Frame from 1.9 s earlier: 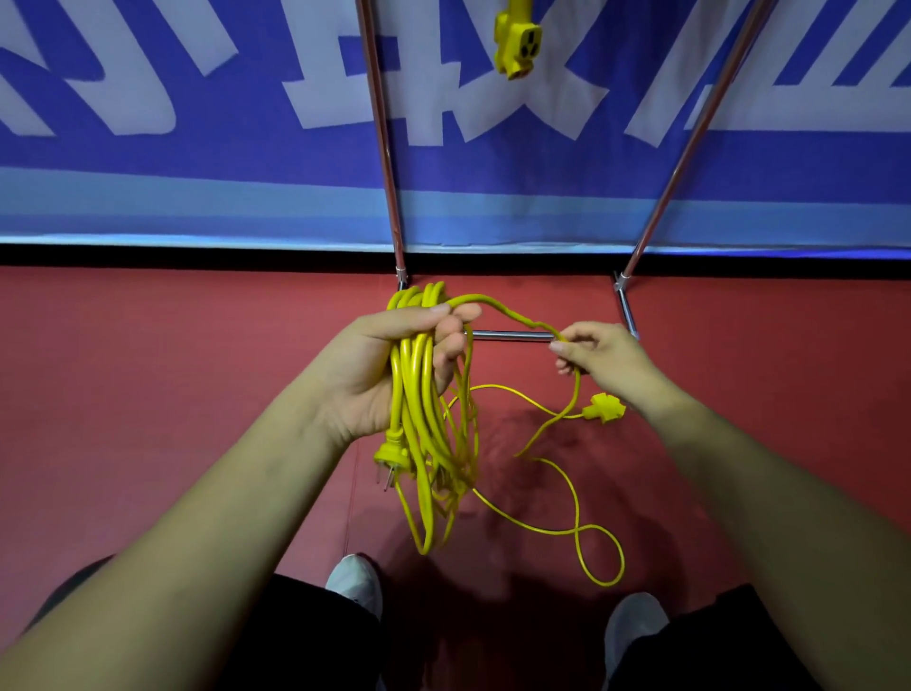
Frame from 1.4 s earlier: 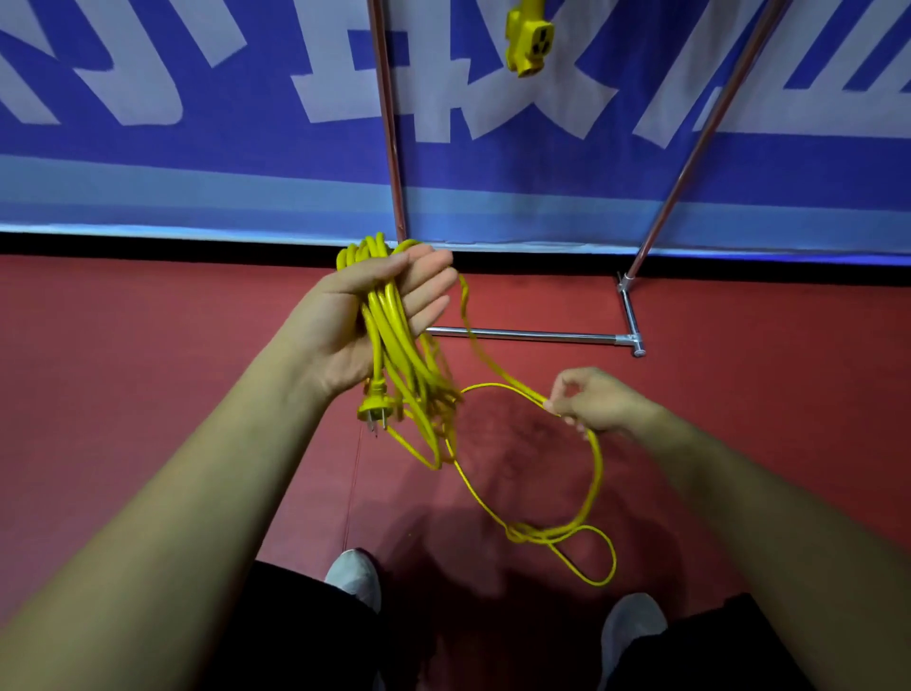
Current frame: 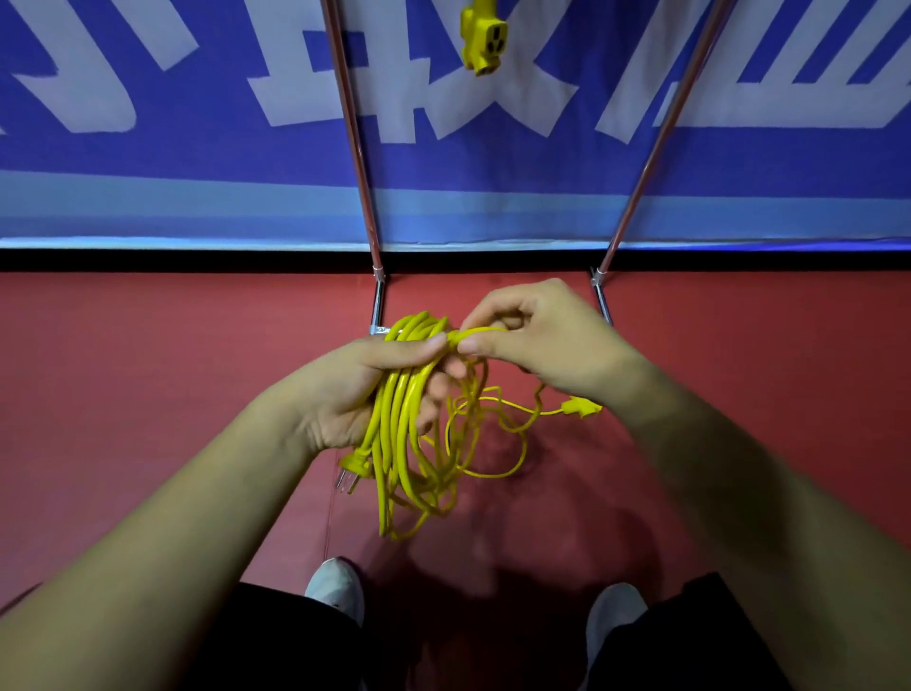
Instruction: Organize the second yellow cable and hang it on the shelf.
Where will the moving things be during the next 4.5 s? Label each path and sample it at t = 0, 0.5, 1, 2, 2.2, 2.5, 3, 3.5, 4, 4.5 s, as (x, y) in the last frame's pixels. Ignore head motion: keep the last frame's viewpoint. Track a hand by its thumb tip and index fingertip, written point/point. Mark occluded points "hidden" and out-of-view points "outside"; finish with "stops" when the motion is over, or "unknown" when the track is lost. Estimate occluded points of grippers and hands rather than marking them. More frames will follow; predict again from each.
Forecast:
yellow extension cable: (420, 420) (399, 413) (431, 428) (376, 371) (355, 379) (408, 410) (396, 401) (398, 398) (437, 416) (380, 381)
right hand: (461, 346)/(464, 342) (533, 322)/(526, 324) (484, 361)/(491, 363) (526, 380)/(532, 389) (505, 416)/(506, 423) (452, 374)/(458, 390) (563, 329)/(565, 342) (472, 356)/(464, 381) (493, 338)/(507, 347) (552, 313)/(561, 332)

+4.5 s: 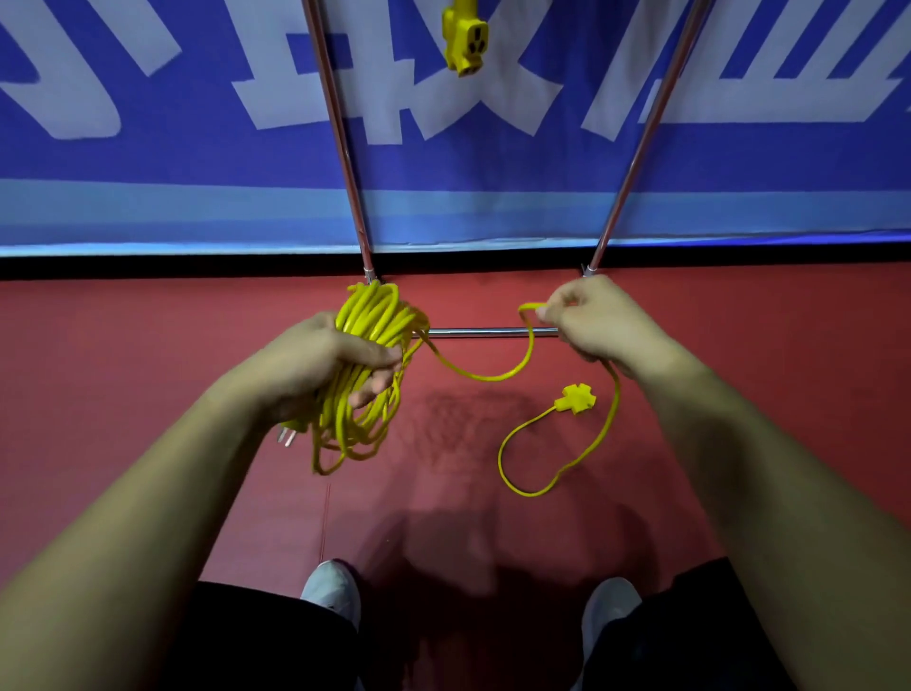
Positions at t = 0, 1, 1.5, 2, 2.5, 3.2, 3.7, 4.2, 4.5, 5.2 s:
yellow extension cable: (366, 382) (452, 390) (441, 432) (414, 415) (451, 442) (434, 446) (424, 402) (382, 416) (427, 452) (404, 382)
left hand: (405, 363)/(391, 375) (443, 363)/(438, 358) (425, 374)/(404, 317) (420, 384)/(411, 322) (451, 416)/(441, 347) (446, 422)/(437, 343) (388, 344)/(373, 288) (406, 400)/(406, 322) (435, 436)/(444, 353) (357, 285)/(361, 246)
right hand: (537, 310)/(546, 330) (455, 373)/(468, 334) (512, 349)/(509, 354) (475, 317)/(456, 313) (489, 348)/(485, 352) (469, 336)/(455, 336) (516, 344)/(516, 349) (488, 314)/(471, 300) (466, 353)/(447, 356) (535, 373)/(537, 384)

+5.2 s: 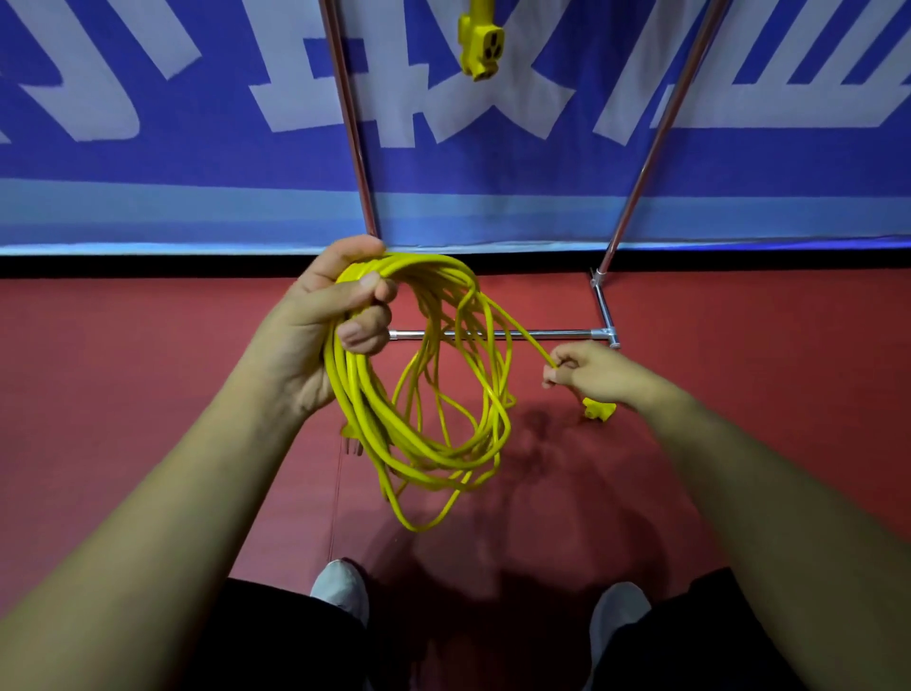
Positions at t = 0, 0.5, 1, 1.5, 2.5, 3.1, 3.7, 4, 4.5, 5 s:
yellow extension cable: (420, 382) (402, 370) (369, 373) (439, 443) (429, 433) (386, 397) (448, 434) (452, 436) (481, 369) (461, 388)
left hand: (382, 286)/(385, 248) (350, 255)/(335, 230) (395, 289)/(396, 279) (447, 338)/(451, 318) (449, 351)/(456, 325) (410, 334)/(413, 313) (471, 366)/(483, 314) (479, 386)/(472, 308) (448, 336)/(445, 332) (469, 342)/(458, 339)
right hand: (548, 376)/(550, 386) (528, 391)/(524, 407) (479, 416)/(486, 427) (505, 401)/(505, 402) (463, 355)/(472, 347) (510, 363)/(498, 367) (461, 391)/(463, 276) (481, 358)/(483, 349) (550, 300)/(557, 327) (499, 349)/(486, 298)

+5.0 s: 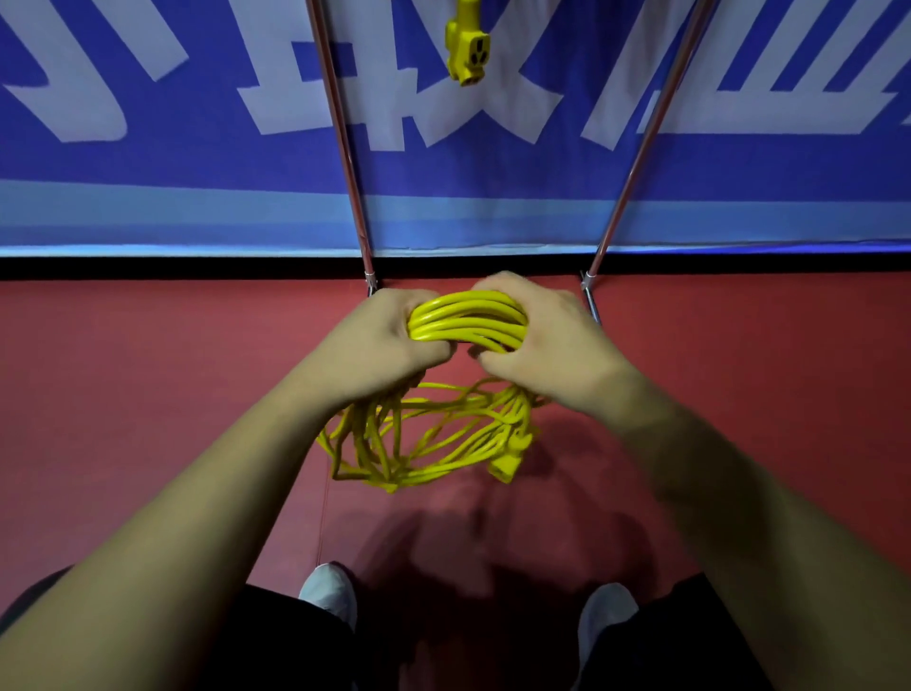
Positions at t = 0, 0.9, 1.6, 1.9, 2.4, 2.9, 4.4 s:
yellow extension cable: (441, 392) (514, 267) (703, 12) outside outside outside outside
left hand: (449, 346)/(439, 343) (512, 182)/(513, 164) outside outside outside outside outside
right hand: (479, 353)/(467, 302) (622, 181)/(626, 166) outside outside outside outside outside

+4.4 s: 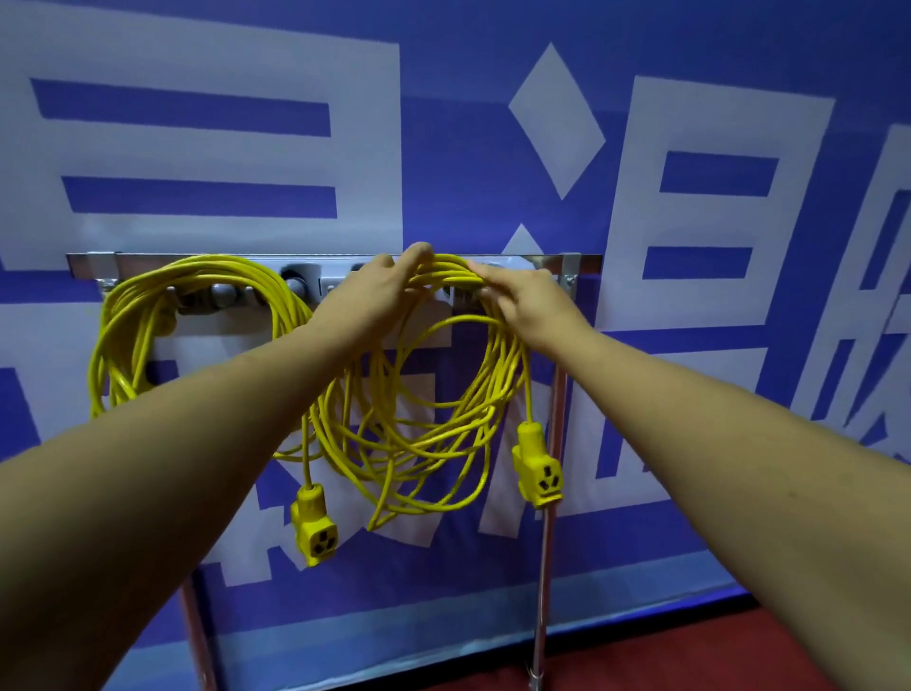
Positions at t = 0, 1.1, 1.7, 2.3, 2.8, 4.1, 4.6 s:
yellow extension cable: (424, 388) (427, 395) (416, 382) (413, 385) (429, 350) (438, 315) (436, 305)
left hand: (428, 286)/(426, 251) (435, 279)/(422, 268) (412, 282)/(415, 268) (414, 277)/(418, 264) (415, 275)/(420, 271) (396, 283)/(406, 286) (398, 282)/(401, 270)
right hand: (487, 285)/(471, 254) (465, 284)/(459, 256) (468, 274)/(455, 254) (470, 297)/(465, 254) (471, 282)/(464, 263) (501, 311)/(485, 300) (493, 292)/(487, 281)

